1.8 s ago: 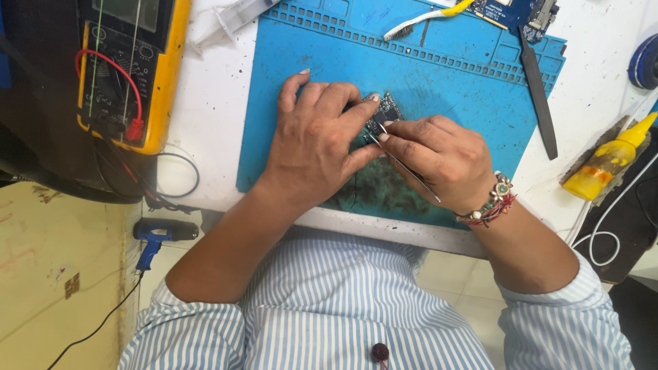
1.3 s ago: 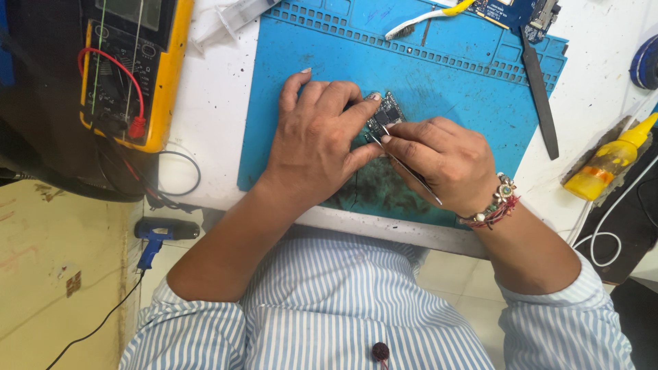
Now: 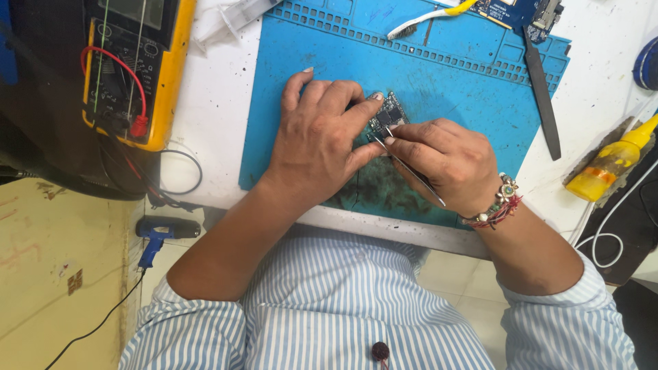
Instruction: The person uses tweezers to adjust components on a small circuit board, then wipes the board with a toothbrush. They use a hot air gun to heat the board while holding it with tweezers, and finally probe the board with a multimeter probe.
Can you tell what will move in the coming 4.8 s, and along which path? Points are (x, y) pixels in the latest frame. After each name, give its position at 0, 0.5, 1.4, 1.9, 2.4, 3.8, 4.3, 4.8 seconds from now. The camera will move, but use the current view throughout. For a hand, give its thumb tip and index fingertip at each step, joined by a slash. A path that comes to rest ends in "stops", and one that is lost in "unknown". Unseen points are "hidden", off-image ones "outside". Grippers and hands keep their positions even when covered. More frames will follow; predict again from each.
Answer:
curved metal tweezers: (410, 171) (410, 172) (410, 174) (407, 170) (406, 166) (455, 133) (454, 139) (471, 122)
left hand: (380, 149)/(378, 99) (380, 149)/(378, 99) (380, 149)/(378, 98) (380, 149)/(379, 99) (381, 147)/(379, 99) (391, 146)/(375, 117) (383, 138)/(378, 132) (369, 143)/(388, 98)
right hand: (393, 156)/(392, 143) (392, 156)/(391, 141) (392, 161)/(391, 145) (390, 155)/(387, 138) (388, 152)/(385, 136) (413, 135)/(420, 123) (408, 140)/(417, 129) (429, 117)/(442, 108)

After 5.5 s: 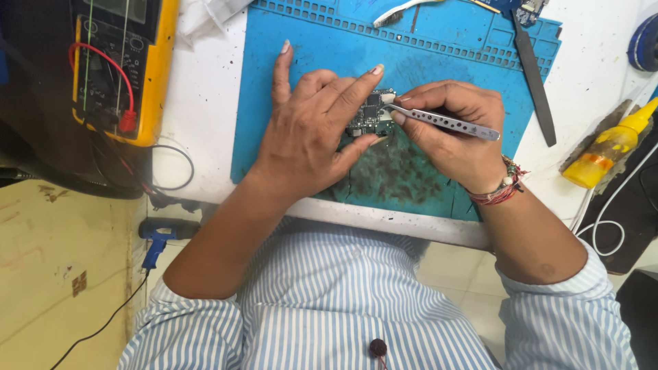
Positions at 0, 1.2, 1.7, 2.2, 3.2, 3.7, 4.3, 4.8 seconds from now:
curved metal tweezers: (442, 120) (417, 151) (415, 153) (420, 153) (441, 136) (530, 72) (516, 56) (513, 49)
yellow and white toothbrush: (432, 1) (432, 1) (432, 1) (432, 1) (432, 1) (432, 1) outside (425, 114)
left hand: (376, 140)/(377, 66) (376, 136)/(378, 79) (378, 136)/(377, 82) (378, 136)/(376, 84) (376, 130)/(374, 120) (357, 97)/(357, 73) (381, 14)/(369, 8) (362, 132)/(344, 66)
right hand: (398, 117)/(406, 107) (392, 136)/(397, 122) (393, 139)/(393, 126) (395, 140)/(395, 126) (401, 137)/(405, 123) (484, 85)/(494, 114) (487, 63)/(520, 40) (413, 118)/(402, 103)

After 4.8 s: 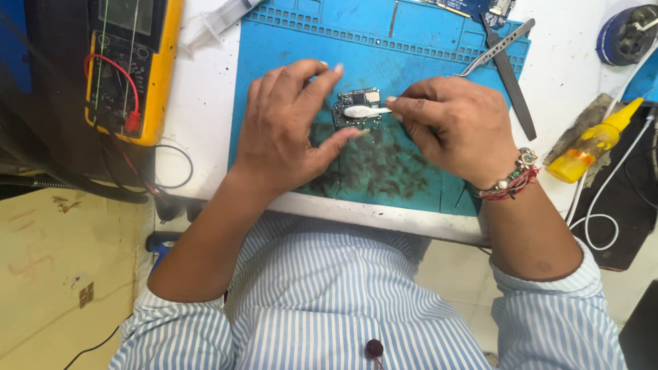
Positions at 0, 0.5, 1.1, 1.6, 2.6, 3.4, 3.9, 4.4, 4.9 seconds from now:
yellow and white toothbrush: (406, 110) (393, 110) (407, 111) (398, 112) (410, 88) (398, 103) (400, 101) (396, 106) (412, 111)
left hand: (353, 133)/(333, 71) (352, 138)/(341, 93) (349, 141)/(343, 99) stops
right hand: (402, 119)/(390, 104) (394, 119)/(387, 106) (392, 127)/(369, 123) (379, 128)/(360, 125) (388, 115)/(368, 106) (379, 117)/(362, 114) (376, 116)/(360, 108) (370, 124)/(352, 118) (378, 131)/(365, 124)

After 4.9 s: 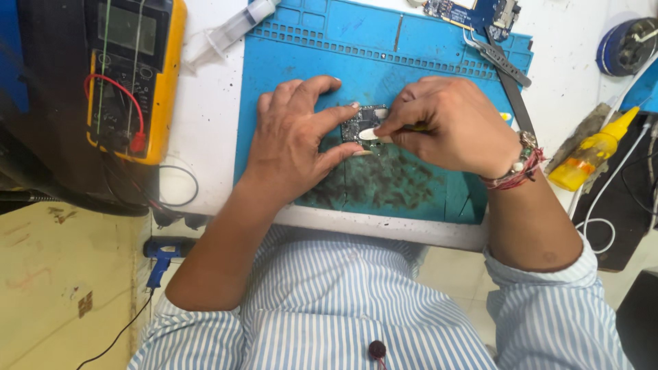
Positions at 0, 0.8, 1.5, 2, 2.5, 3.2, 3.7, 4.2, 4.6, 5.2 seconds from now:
yellow and white toothbrush: (432, 125) (433, 124) (410, 127) (435, 117) (430, 118) (424, 119) (420, 127) (421, 125) (413, 138) (416, 127)
right hand: (389, 140)/(377, 134) (389, 140)/(375, 137) (377, 138)/(365, 129) (392, 127)/(380, 120) (393, 134)/(379, 123) (385, 118)/(378, 111) (379, 136)/(370, 126) (380, 133)/(370, 123) (379, 144)/(361, 136) (378, 133)/(371, 121)

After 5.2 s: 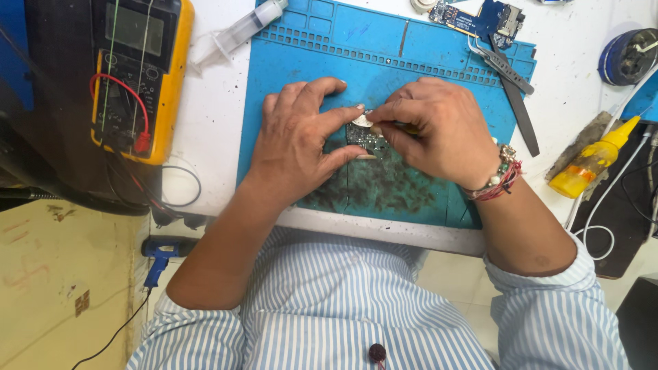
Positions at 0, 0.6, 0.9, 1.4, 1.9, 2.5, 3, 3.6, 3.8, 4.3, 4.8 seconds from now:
small circuit board: (368, 133) (367, 130) (367, 128) (370, 130) (371, 131) (369, 132) (368, 125) (374, 147) stops
curved metal tweezers: (503, 68) (503, 68) (503, 68) (503, 68) (503, 68) (503, 68) (499, 70) (495, 72) (510, 73) (515, 129) (405, 122)
yellow and white toothbrush: (419, 132) (418, 140) (418, 136) (423, 138) (430, 136) (434, 120) (442, 85) stops
left hand: (363, 159)/(359, 110) (362, 158)/(358, 111) (363, 158)/(358, 110) (363, 159)/(359, 112) (364, 159)/(360, 112) (364, 157)/(358, 109) (363, 151)/(350, 107) (374, 171)/(381, 110) (377, 173)/(360, 110) (33, 191)/(3, 182) outside
right hand: (381, 137)/(375, 124) (385, 147)/(374, 137) (383, 146)/(371, 136) (388, 146)/(377, 139) (397, 147)/(384, 140) (402, 125)/(388, 116) (439, 87)/(439, 78) (513, 85)/(514, 73) (517, 81)/(528, 74) (477, 124)/(484, 119) (367, 176)/(394, 113)

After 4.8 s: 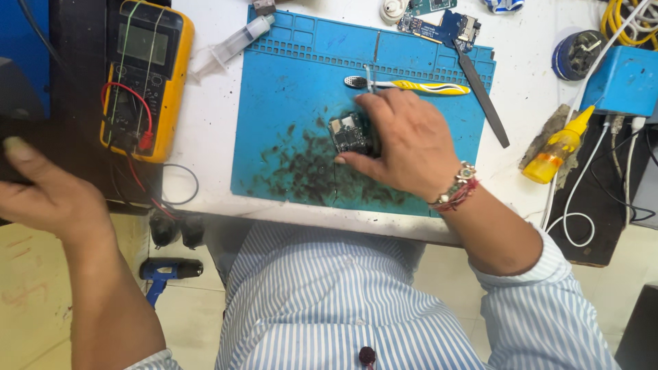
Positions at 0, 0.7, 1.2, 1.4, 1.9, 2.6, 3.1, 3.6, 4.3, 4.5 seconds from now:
small circuit board: (351, 134) (354, 128) (354, 128) (354, 128) (362, 124) (336, 115) (333, 110) stops
curved metal tweezers: (370, 101) (351, 153) (377, 155) (430, 139) (363, 108) (360, 96) (364, 98) (431, 62) (406, 89) (406, 91)
black and yellow hot air gun: hidden (367, 131) (382, 131) (302, 99) (228, 7) (239, 27) (264, 31) (294, 37) (286, 33) (290, 32)
left hand: (13, 145)/(9, 152) (324, 206)/(309, 176) (354, 200)/(323, 139) (273, 157)/(260, 106) outside outside outside/(275, 3) outside/(316, 20) outside/(304, 17) outside/(310, 21)
right hand: (346, 160)/(364, 100) (346, 174)/(341, 168) (372, 173)/(367, 162) (388, 149)/(394, 135) (349, 146)/(358, 96) (341, 134)/(355, 79) (348, 136)/(359, 89) (423, 62)/(418, 50) (387, 97)/(389, 85) (386, 99)/(389, 87)

